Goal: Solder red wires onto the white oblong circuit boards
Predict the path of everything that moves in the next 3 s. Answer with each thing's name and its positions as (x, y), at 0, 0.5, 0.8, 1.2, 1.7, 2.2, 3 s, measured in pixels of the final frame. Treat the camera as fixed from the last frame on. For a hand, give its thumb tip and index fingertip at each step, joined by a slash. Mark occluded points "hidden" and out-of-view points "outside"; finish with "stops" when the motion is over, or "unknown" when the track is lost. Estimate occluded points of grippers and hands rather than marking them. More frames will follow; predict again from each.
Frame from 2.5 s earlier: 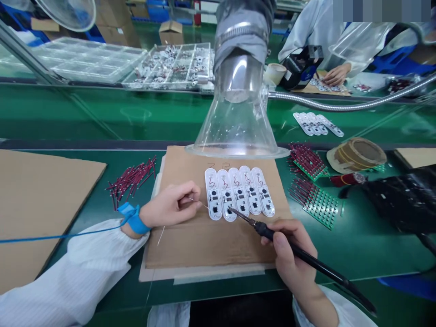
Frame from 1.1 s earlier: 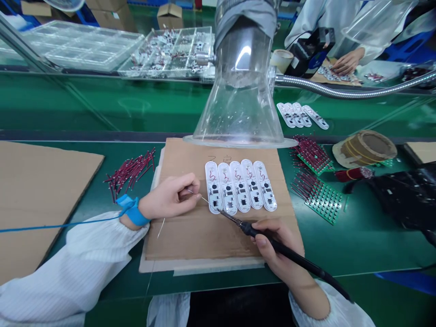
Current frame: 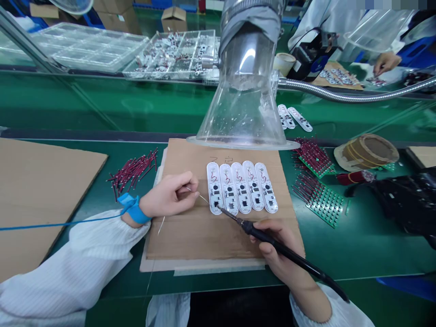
black soldering iron: (275, 243) (298, 237) (317, 229) (296, 224) (296, 228) (332, 236) (322, 210)
thin solder wire: (189, 189) (189, 171) (202, 178) (198, 171) hidden hidden (68, 208)
brown cardboard sheet with handwriting: (223, 203) (223, 203) (223, 203) (223, 203) (223, 204) (225, 208) (155, 158)
white oblong circuit board: (215, 188) (215, 188) (215, 188) (215, 188) (220, 193) (217, 209) (41, 70)
white oblong circuit board: (228, 189) (228, 189) (228, 189) (228, 189) (234, 195) (235, 211) (68, 68)
white oblong circuit board: (241, 188) (241, 188) (241, 188) (241, 188) (247, 193) (252, 210) (96, 66)
white oblong circuit board: (253, 185) (253, 185) (253, 185) (253, 185) (261, 191) (268, 209) (120, 62)
white oblong circuit board: (266, 188) (266, 188) (266, 188) (266, 188) (276, 194) (286, 212) (146, 57)
left hand: (195, 192)/(189, 193) (194, 174)/(193, 172) (207, 177)/(208, 185) (203, 171)/(203, 178) (156, 188)/(161, 194) (158, 176)/(160, 188) (84, 141)/(93, 158)
right hand: (258, 244)/(254, 227) (290, 233)/(281, 217) (301, 210)/(294, 207) (283, 210)/(281, 201) (286, 220)/(286, 207) (314, 223)/(314, 206) (310, 195)/(304, 184)

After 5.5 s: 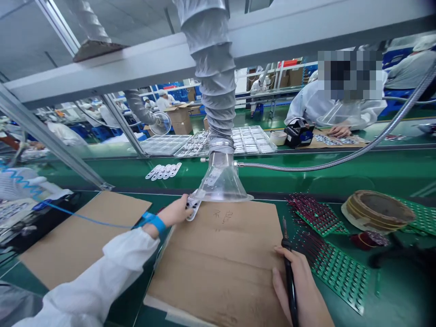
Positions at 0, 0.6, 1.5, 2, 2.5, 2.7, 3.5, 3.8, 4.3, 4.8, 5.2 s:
black soldering iron: (289, 271) (290, 273) (292, 272) (291, 272) (290, 276) (288, 273) (288, 277) (288, 277) (261, 260) (268, 261) (268, 263)
white oblong circuit board: hidden (199, 176) (197, 171) (189, 176) (195, 207) (196, 208) (215, 211) (215, 223) (217, 244) stops
white oblong circuit board: hidden (204, 177) (199, 173) (193, 178) (205, 214) (205, 214) (225, 214) (230, 247) stops
white oblong circuit board: (190, 203) (188, 203) (219, 215) (219, 215) (219, 215) (219, 215) (234, 216) (243, 250) (241, 246) (237, 239) (239, 249)
white oblong circuit board: (195, 208) (195, 207) (228, 213) (228, 213) (228, 213) (228, 213) (244, 216) (257, 247) (253, 244) (249, 246) (250, 247)
left hand: (191, 208)/(190, 203) (193, 198)/(187, 202) (196, 179)/(191, 176) (192, 187)/(188, 189) (195, 206)/(194, 217) (194, 209)/(190, 214) (234, 238)/(248, 232) (225, 248)/(238, 249) (215, 240)/(219, 245) (228, 248)/(228, 251) (228, 259)/(236, 252)
right hand: (276, 267)/(276, 248) (277, 266)/(276, 247) (279, 262)/(278, 248) (278, 263)/(277, 248) (277, 265)/(274, 249) (278, 265)/(275, 249) (277, 266)/(274, 250) (274, 267)/(272, 251) (240, 270)/(246, 242) (252, 260)/(251, 245) (255, 261)/(251, 245)

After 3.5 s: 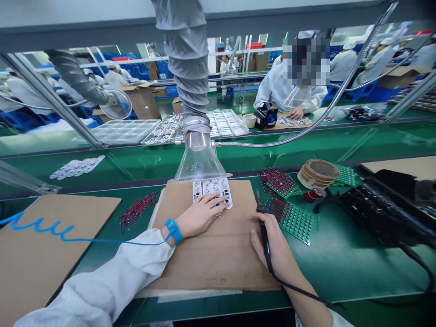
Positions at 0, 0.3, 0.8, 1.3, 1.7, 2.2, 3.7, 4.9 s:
black soldering iron: (264, 234) (264, 234) (243, 227) (248, 226) (248, 228) (245, 238) (278, 230) (277, 230)
white oblong circuit board: (198, 193) (199, 205) (203, 223) stops
white oblong circuit board: (207, 195) (215, 223) (214, 225) (212, 222) stops
white oblong circuit board: (216, 195) (227, 223) (225, 220) (221, 214) (223, 223) stops
white oblong circuit board: (225, 193) (238, 217) (235, 216) (232, 218) stops
left hand: (218, 215)/(229, 207) (211, 225)/(223, 223) (200, 220)/(204, 224) (213, 223)/(214, 226) (214, 233)/(221, 226) (221, 236)/(222, 247) (200, 207)/(198, 208) (201, 208)/(199, 209)
right hand: (255, 228)/(252, 216) (253, 229)/(251, 217) (226, 239)/(229, 215) (235, 228)/(234, 216) (238, 229)/(233, 217) (227, 239)/(228, 232) (262, 221)/(261, 223) (263, 220)/(262, 222)

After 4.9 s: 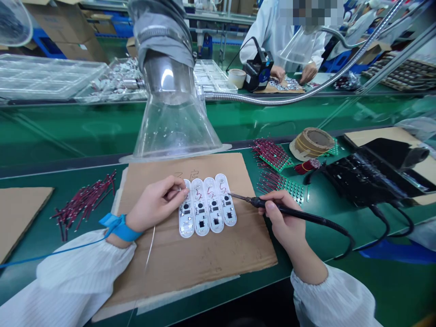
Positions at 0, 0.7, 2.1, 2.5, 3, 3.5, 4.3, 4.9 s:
black soldering iron: (281, 209) (274, 208) (266, 214) (262, 213) (267, 212) (252, 212) (247, 213) (248, 214)
thin solder wire: (163, 202) (163, 200) (161, 200) (162, 200) (154, 190) (155, 196) (153, 196) (146, 191)
left hand: (185, 190)/(183, 192) (185, 190)/(183, 191) (179, 185)/(178, 189) (181, 187)/(180, 190) (168, 181)/(166, 183) (174, 185)/(174, 188) (172, 185)/(172, 188) (165, 185)/(160, 185)
right hand: (265, 200)/(261, 200) (258, 202)/(255, 202) (248, 207)/(247, 206) (244, 209)/(243, 208) (252, 204)/(248, 206) (236, 206)/(234, 206) (231, 210)/(230, 206) (232, 210)/(231, 208)

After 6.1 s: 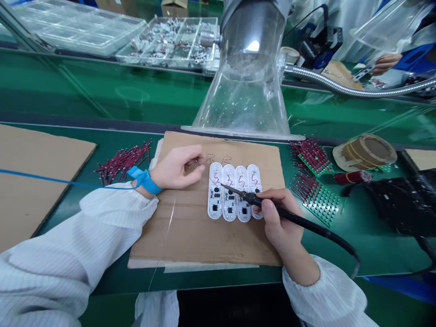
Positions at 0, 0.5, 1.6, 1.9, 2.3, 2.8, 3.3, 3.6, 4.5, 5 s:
black soldering iron: (278, 210) (268, 209) (343, 263) (340, 264) (338, 264) (334, 261) (333, 261) (334, 262) (332, 262) (321, 262)
thin solder wire: (184, 173) (184, 170) (238, 202) (241, 204) (239, 204) (238, 204) (238, 205) (236, 204) (231, 203) (232, 204)
left hand: (202, 168)/(197, 167) (202, 169)/(198, 169) (246, 204)/(247, 207) (248, 204)/(248, 209) (246, 204)/(246, 210) (247, 204)/(245, 210) (247, 205)/(244, 212) (246, 205)/(243, 211) (240, 205)/(239, 210) (242, 208)/(241, 213)
right hand: (258, 200)/(256, 197) (246, 204)/(247, 198) (326, 243)/(313, 241) (321, 242)/(309, 242) (317, 242)/(307, 242) (314, 240)/(304, 240) (315, 241)/(304, 241) (316, 241)/(305, 240) (320, 242)/(303, 240) (300, 241)/(291, 242)

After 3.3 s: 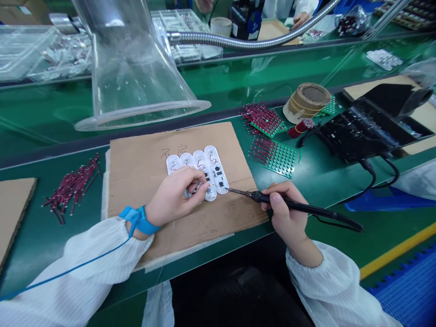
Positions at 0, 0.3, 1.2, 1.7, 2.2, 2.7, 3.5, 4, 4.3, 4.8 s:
black soldering iron: (286, 203) (286, 203) (281, 204) (276, 208) (274, 208) (273, 208) (276, 204) (263, 205) (261, 206) (259, 206)
thin solder wire: (195, 185) (194, 185) (185, 185) (188, 187) (189, 188) (189, 190) (171, 182) (170, 191) stops
left hand: (204, 183)/(202, 190) (205, 183)/(202, 189) (196, 185)/(195, 189) (200, 187)/(199, 192) (200, 188)/(199, 193) (200, 189)/(199, 195) (181, 181)/(183, 187) (181, 193)/(179, 195) (184, 193)/(182, 196) (184, 194)/(182, 197)
right hand: (269, 192)/(263, 196) (269, 192)/(264, 195) (268, 191)/(260, 195) (257, 197)/(252, 201) (255, 198)/(251, 201) (254, 199)/(250, 200) (262, 195)/(253, 197) (247, 194)/(240, 199) (244, 196)/(238, 201) (243, 195)/(238, 200)

